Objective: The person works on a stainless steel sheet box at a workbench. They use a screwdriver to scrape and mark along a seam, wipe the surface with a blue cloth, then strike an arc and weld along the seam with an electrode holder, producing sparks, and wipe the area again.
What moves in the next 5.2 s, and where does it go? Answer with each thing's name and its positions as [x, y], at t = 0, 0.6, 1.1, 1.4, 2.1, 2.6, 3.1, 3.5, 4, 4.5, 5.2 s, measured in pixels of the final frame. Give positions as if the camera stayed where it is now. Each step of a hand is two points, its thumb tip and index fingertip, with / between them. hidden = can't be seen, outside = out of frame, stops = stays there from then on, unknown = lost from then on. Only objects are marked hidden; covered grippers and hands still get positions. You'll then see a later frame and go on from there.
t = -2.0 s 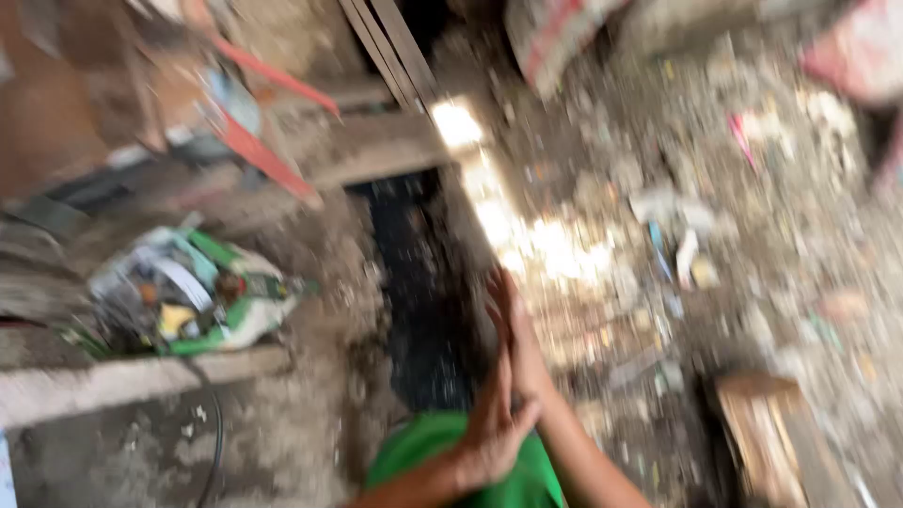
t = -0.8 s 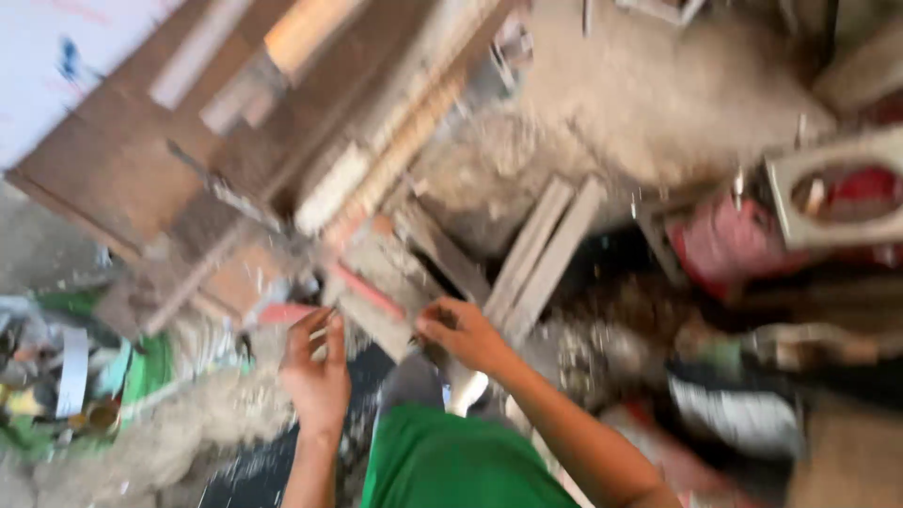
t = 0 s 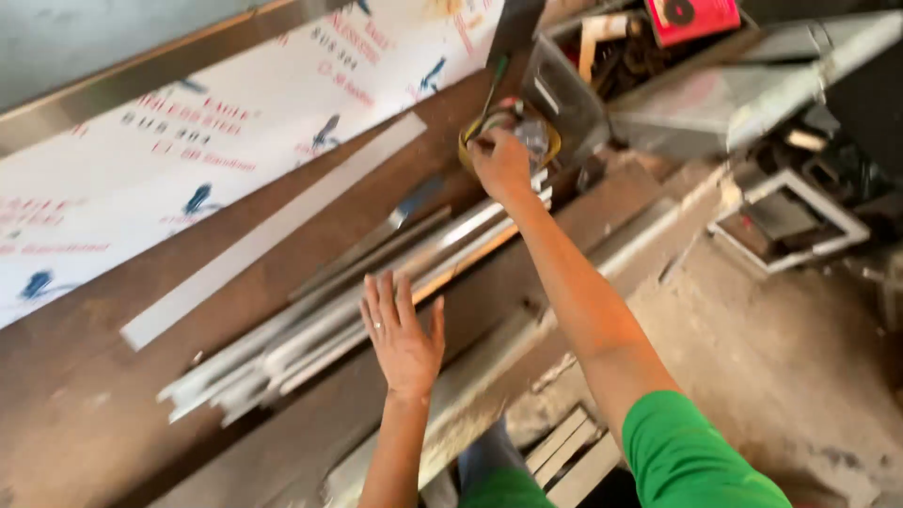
green-handled screwdriver: [495, 78] [450, 133] [415, 176] outside outside hidden hidden hidden hidden hidden hidden
left hand: [435, 303]/[400, 277] [454, 272]/[413, 256] [461, 293]/[429, 289] outside outside unknown
right hand: [468, 144]/[477, 140] [481, 97]/[486, 94] [450, 197]/[445, 194] outside outside unknown

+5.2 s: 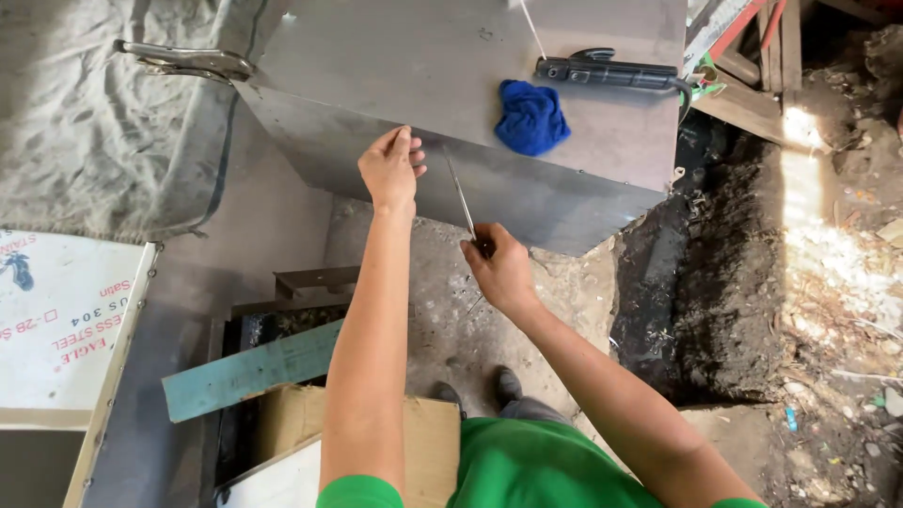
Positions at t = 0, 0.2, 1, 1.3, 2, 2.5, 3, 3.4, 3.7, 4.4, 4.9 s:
green-handled screwdriver: [474, 236] [464, 231] [451, 224] [467, 164] [445, 77] [413, 69] [454, 120] [450, 160] [457, 120] [385, 29] [331, 8]
left hand: [405, 129]/[412, 128] [406, 132]/[411, 127] [408, 132]/[413, 130] [411, 125]/[415, 143] [429, 134]/[390, 124] [426, 125]/[414, 122] [434, 130]/[421, 115] [462, 170]/[457, 153] [477, 166]/[479, 145] [432, 133]/[350, 129] [420, 134]/[364, 134]
right hand: [465, 242]/[476, 232] [450, 233]/[464, 225] [437, 217]/[453, 206] [453, 183]/[451, 159] [437, 44]/[441, 67] [395, 37]/[408, 62] [433, 139]/[433, 125] [431, 169]/[432, 154] [425, 118]/[432, 115] [354, 2]/[385, 35] outside/[322, 18]

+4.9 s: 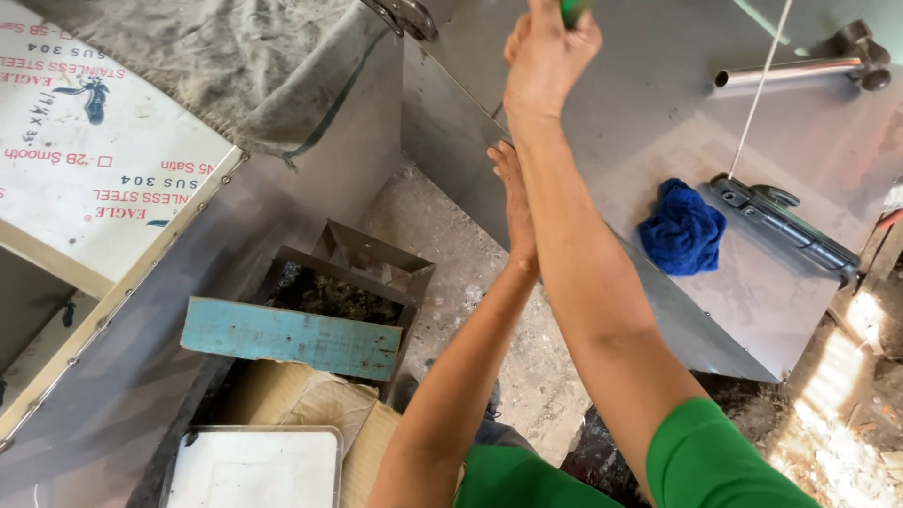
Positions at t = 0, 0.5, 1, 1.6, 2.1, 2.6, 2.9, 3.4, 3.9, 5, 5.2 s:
green-handled screwdriver: [562, 21] [530, 53] [543, 36] stops
black electrode holder with welding rod: [783, 226] [783, 226] [783, 226] [783, 226] [886, 204] [750, 208] [638, 211] [579, 202] [559, 205] [484, 275] [480, 272]
left hand: [557, 178]/[500, 147] [567, 164]/[487, 131] [503, 112]/[426, 66] [496, 100]/[431, 70] [499, 99]/[431, 54] [500, 110]/[425, 54] [501, 135]/[471, 120] [524, 231]/[540, 199] [514, 234]/[526, 202] [455, 284]/[472, 268] [451, 284]/[465, 267]
right hand: outside/[546, 25] outside/[535, 27] [537, 18]/[538, 20] [799, 250]/[834, 225] [859, 248]/[875, 233] unknown

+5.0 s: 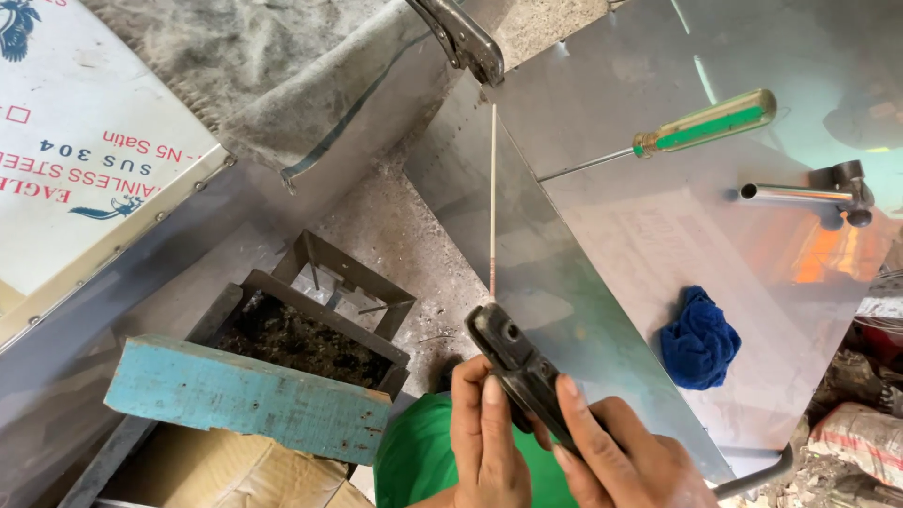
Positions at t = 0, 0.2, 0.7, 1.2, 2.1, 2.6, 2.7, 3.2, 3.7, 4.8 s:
black electrode holder with welding rod: [528, 378] [517, 370] [514, 363] [517, 362] [512, 350] [514, 349] [512, 360] [514, 353] stops
left hand: [497, 386]/[515, 366] [484, 376]/[499, 356] [481, 370]/[498, 350] [484, 370]/[499, 350] [481, 357]/[499, 340] [484, 355]/[501, 337] [483, 365]/[501, 347] [481, 361]/[501, 342] stops
right hand: [568, 451]/[570, 383] [547, 438]/[550, 375] [541, 431]/[545, 369] [542, 432]/[547, 368] [541, 421]/[549, 349] [543, 419]/[549, 348] [546, 424]/[552, 357] [543, 423]/[551, 353] stops

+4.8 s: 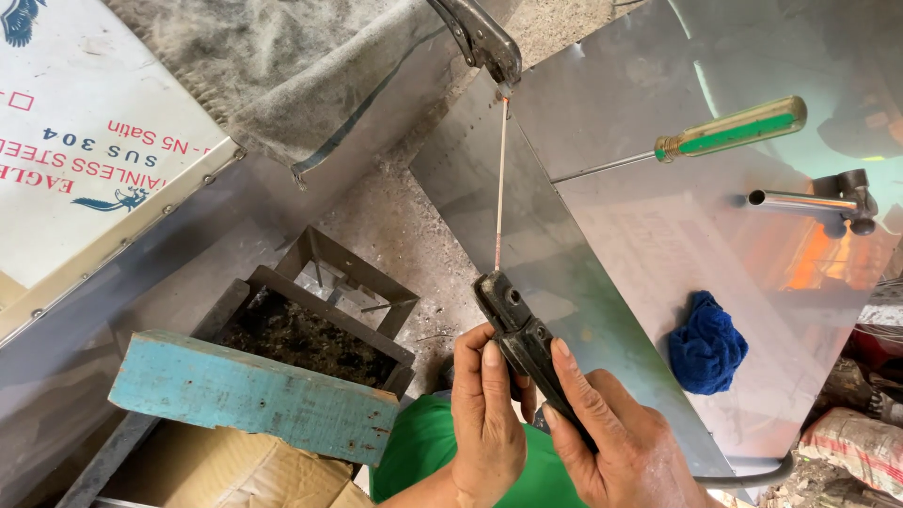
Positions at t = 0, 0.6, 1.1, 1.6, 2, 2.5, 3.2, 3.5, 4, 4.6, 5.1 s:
black electrode holder with welding rod: [529, 344] [531, 340] [531, 348] [532, 345] [530, 347] [512, 401] [530, 417] [552, 429] [558, 442] [565, 444] [560, 471]
hammer with steel pipe handle: [814, 202] [814, 202] [814, 202] [814, 202] [814, 202] [814, 202] [825, 202] [839, 157] [583, 103] [586, 106] [762, 213]
left hand: [492, 354]/[513, 338] [493, 352]/[512, 334] [492, 355]/[512, 337] [491, 350]/[511, 334] [491, 355]/[508, 338] [461, 390]/[469, 392] [470, 422]/[477, 423] [496, 438]/[507, 439] [501, 445]/[515, 450] [507, 446]/[519, 453] [510, 472]/[511, 471]
right hand: [554, 416]/[563, 344] [555, 412]/[566, 340] [555, 417]/[565, 344] [554, 413]/[562, 341] [553, 420]/[564, 345] [700, 267]/[703, 250] [804, 193]/[806, 202] [789, 198]/[792, 201] [616, 153]/[642, 148] [623, 159]/[642, 158] [760, 256]/[783, 261]

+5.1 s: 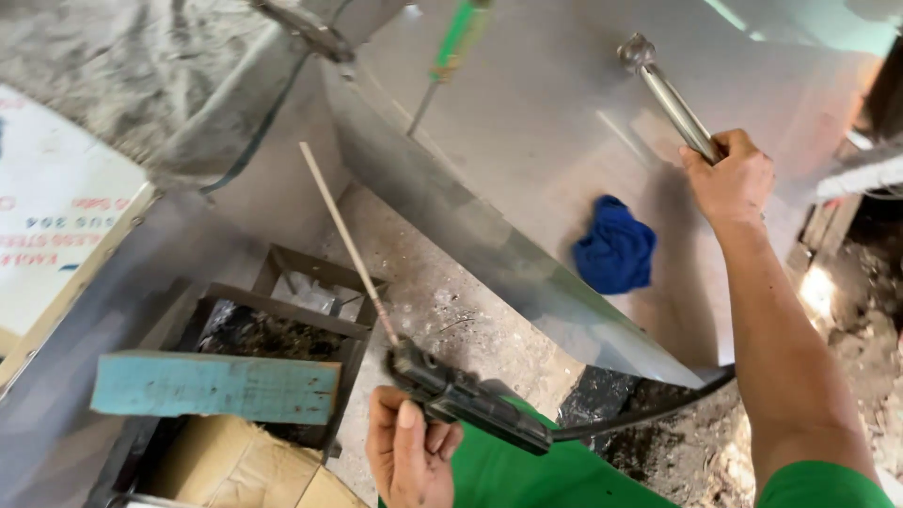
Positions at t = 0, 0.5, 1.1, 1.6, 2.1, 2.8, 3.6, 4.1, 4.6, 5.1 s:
green-handled screwdriver: [446, 63] [446, 63] [446, 63] [446, 63] [455, 53] [474, 32] [462, 238] [419, 230] [491, 215] [432, 269]
black electrode holder with welding rod: [463, 399] [664, 434] outside [724, 471] [721, 467] [746, 441] [747, 441] [732, 446] [747, 494] outside
hammer with steel pipe handle: [674, 107] [783, 212] stops
blue cloth: [614, 247] [614, 247] [635, 238] [575, 208] stops
left hand: [409, 408]/[417, 408] [620, 432]/[618, 444] [667, 279]/[674, 231] [620, 190]/[582, 151] unknown
right hand: [686, 152]/[713, 149] [747, 350]/[738, 298] outside [695, 490]/[664, 477] [693, 491]/[665, 486] [715, 458]/[683, 453] [693, 451]/[678, 457] [679, 458]/[668, 453] outside outside

